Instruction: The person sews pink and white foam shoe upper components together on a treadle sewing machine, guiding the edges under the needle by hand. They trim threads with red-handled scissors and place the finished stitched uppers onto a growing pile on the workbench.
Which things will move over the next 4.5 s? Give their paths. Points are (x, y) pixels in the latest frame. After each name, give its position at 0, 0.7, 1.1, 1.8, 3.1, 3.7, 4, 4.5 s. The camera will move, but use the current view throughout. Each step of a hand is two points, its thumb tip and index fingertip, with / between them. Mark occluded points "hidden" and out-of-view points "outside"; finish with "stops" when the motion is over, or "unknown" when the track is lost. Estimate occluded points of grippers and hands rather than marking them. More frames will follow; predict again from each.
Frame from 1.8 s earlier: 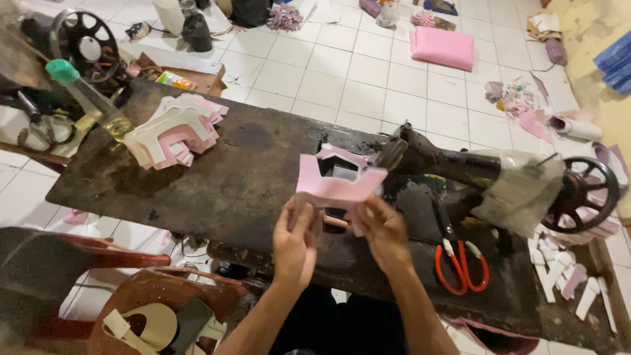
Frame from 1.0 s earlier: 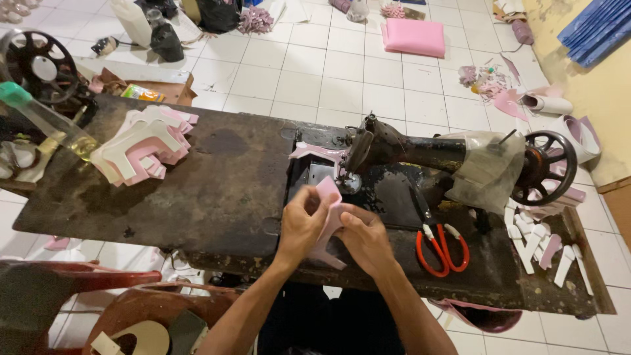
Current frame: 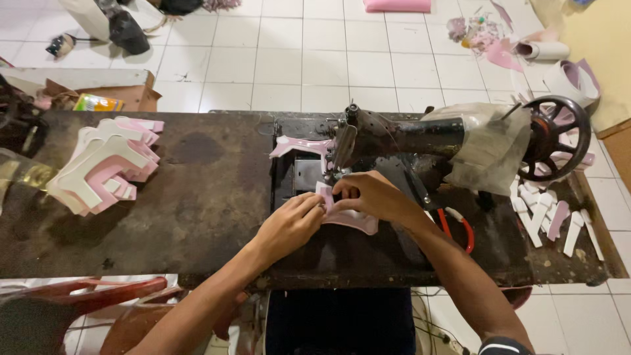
pink and white shoe upper: (345, 217) (370, 178) (373, 162) (373, 172) (374, 194) stops
stitched pink shoe upper: (300, 146) (300, 146) (300, 146) (300, 146) hidden (493, 253) outside outside
red-handled scissors: (442, 216) (442, 216) (442, 216) (442, 216) (393, 194) (451, 252) (468, 239) (468, 239)
left hand: (321, 220)/(322, 209) (349, 178)/(345, 169) (356, 159)/(350, 154) (353, 168)/(347, 162) (334, 135)/(334, 117) (490, 263)/(478, 267) outside (611, 247)/(615, 235)
right hand: (337, 209)/(340, 195) (373, 119)/(377, 92) (385, 103)/(384, 79) (395, 152)/(401, 134) (383, 208)/(406, 200) (510, 316)/(544, 280) outside outside

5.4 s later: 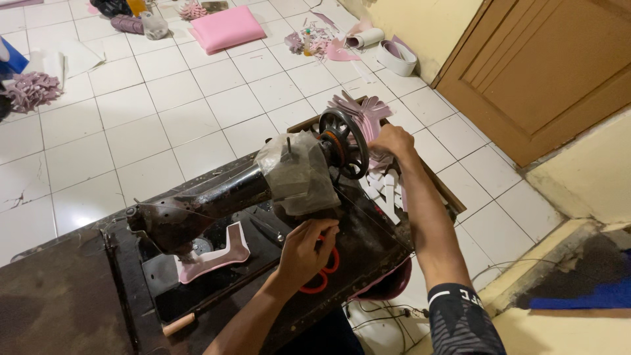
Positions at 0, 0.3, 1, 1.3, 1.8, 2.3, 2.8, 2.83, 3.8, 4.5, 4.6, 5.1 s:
stack of glossy pink stitched uppers: (367, 123) (381, 108) (333, 168) (34, 265) (38, 274) outside outside outside outside stops
left hand: (336, 230)/(334, 222) (332, 232)/(331, 223) (189, 325)/(179, 323) outside outside outside outside outside outside outside outside outside
right hand: (357, 146)/(383, 144) (372, 135)/(380, 136) (221, 284)/(217, 275) outside outside/(28, 298) outside outside outside outside outside outside outside

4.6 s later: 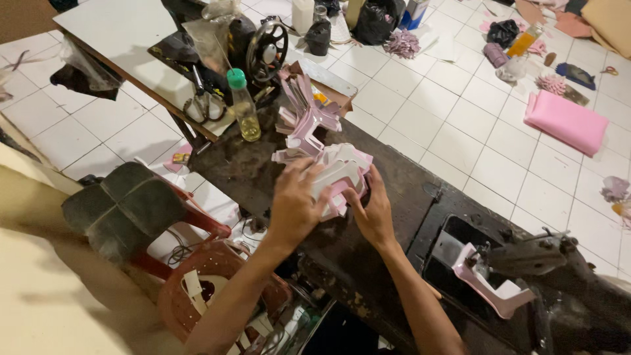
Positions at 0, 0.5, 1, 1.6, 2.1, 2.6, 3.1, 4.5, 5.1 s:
pink and white shoe upper: (487, 290) (487, 290) (487, 290) (487, 290) (487, 290) (491, 301) (501, 288) (468, 291) (470, 295)
stack of white and pink foam pieces: (335, 177) (341, 184) (337, 189) stops
left hand: (327, 189)/(318, 166) (342, 207)/(338, 175) (318, 152)/(311, 123) (327, 194)/(311, 174) (384, 239)/(382, 221) (487, 317)/(494, 304) (499, 301)/(511, 289) (486, 318)/(507, 306) (487, 318)/(502, 306)
right hand: (345, 194)/(371, 165) (348, 210)/(371, 181) (352, 213)/(376, 182) (353, 213)/(378, 186) (383, 294)/(405, 267) outside (506, 298)/(509, 290) (518, 289)/(515, 290) (507, 289)/(503, 277)

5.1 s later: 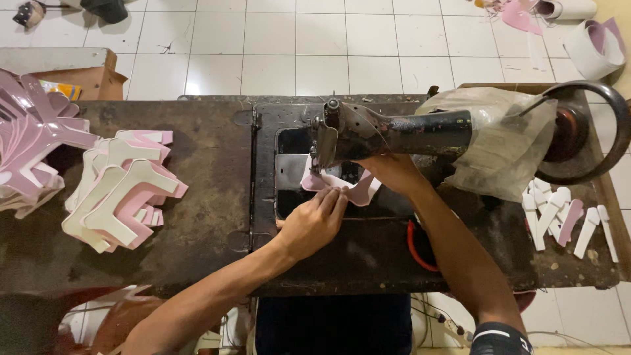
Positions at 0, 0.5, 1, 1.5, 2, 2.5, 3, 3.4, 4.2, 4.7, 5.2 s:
pink and white shoe upper: (340, 187) (340, 188) (332, 200) (323, 201) (323, 195) (328, 188) (327, 184) (345, 174) (313, 169) (276, 178) (262, 191)
left hand: (336, 212)/(341, 192) (330, 212)/(336, 190) (313, 207)/(319, 194) (309, 213)/(317, 198) (315, 218)/(323, 201) (312, 208)/(327, 191) (303, 194)/(315, 186) (315, 193)/(311, 184) (307, 181)/(307, 163) (309, 204)/(302, 195) (320, 198)/(304, 181)
right hand: (358, 164)/(348, 155) (358, 158)/(351, 151) (354, 154)/(348, 159) (342, 217)/(335, 206) (345, 219)/(342, 209) (347, 211)/(343, 200) (342, 216)/(331, 203) (333, 219)/(320, 204) (340, 166)/(345, 178) (340, 171)/(337, 171) (339, 173)/(337, 170)

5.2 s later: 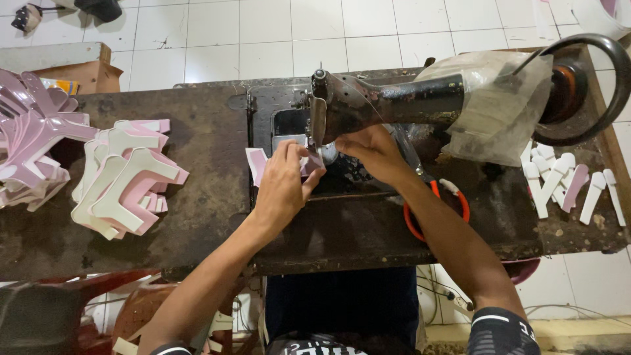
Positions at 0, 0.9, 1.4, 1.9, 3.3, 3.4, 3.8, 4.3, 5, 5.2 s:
pink and white shoe upper: (264, 168) (280, 124) (289, 140) (278, 152) (293, 169) stops
small pink strip: (575, 187) (575, 187) (575, 187) (575, 187) outside outside (466, 237) (399, 197) (327, 214) (313, 162)
white backing paper strip: hidden hidden hidden hidden hidden hidden (473, 222) (388, 313) hidden hidden
left hand: (321, 170)/(305, 154) (305, 155)/(298, 146) (281, 138)/(266, 121) (260, 146)/(238, 117) (517, 224)/(528, 210) (527, 236)/(521, 219) (464, 234)/(459, 205) (360, 311)/(364, 316) (314, 202)/(314, 193) (317, 176)/(315, 166)
right hand: (339, 146)/(337, 144) (337, 145)/(336, 147) (338, 146)/(335, 149) (344, 127)/(349, 135) (601, 212)/(621, 208) (598, 233)/(623, 226) (469, 240)/(479, 219) (404, 192)/(395, 192) (342, 266)/(359, 209) (345, 197)/(349, 182)

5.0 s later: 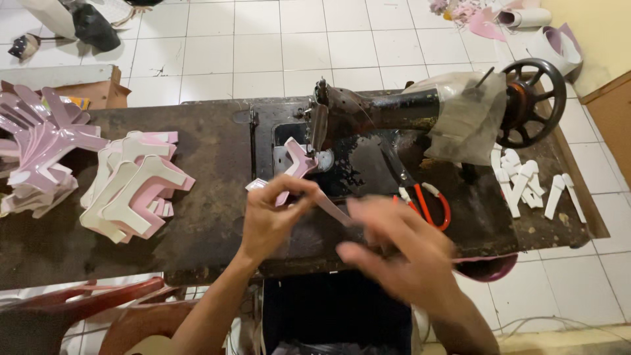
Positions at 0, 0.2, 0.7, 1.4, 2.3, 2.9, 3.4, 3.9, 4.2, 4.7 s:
pink and white shoe upper: (294, 166) (294, 166) (296, 151) (295, 149) (294, 149) (293, 149) (293, 146) stops
small pink strip: (330, 207) (315, 167) (333, 155) (326, 155) (336, 156) (336, 155) (334, 156) (323, 155) stops
left hand: (318, 197)/(318, 190) (317, 178)/(316, 170) (310, 180)/(305, 173) (303, 195)/(313, 158) (304, 190)/(313, 159) (304, 191)/(311, 161) (301, 174)/(304, 164) (304, 166)/(303, 158) (306, 165)/(307, 157) (305, 164)/(304, 150)
right hand: (347, 247)/(360, 196) (343, 197)/(346, 185) (335, 154)/(335, 153) (331, 154)/(334, 149) (428, 138)/(439, 139) (534, 108)/(545, 107) (340, 138)/(337, 134) (333, 159)/(326, 152) (332, 158)/(328, 153) (339, 153)/(338, 148)

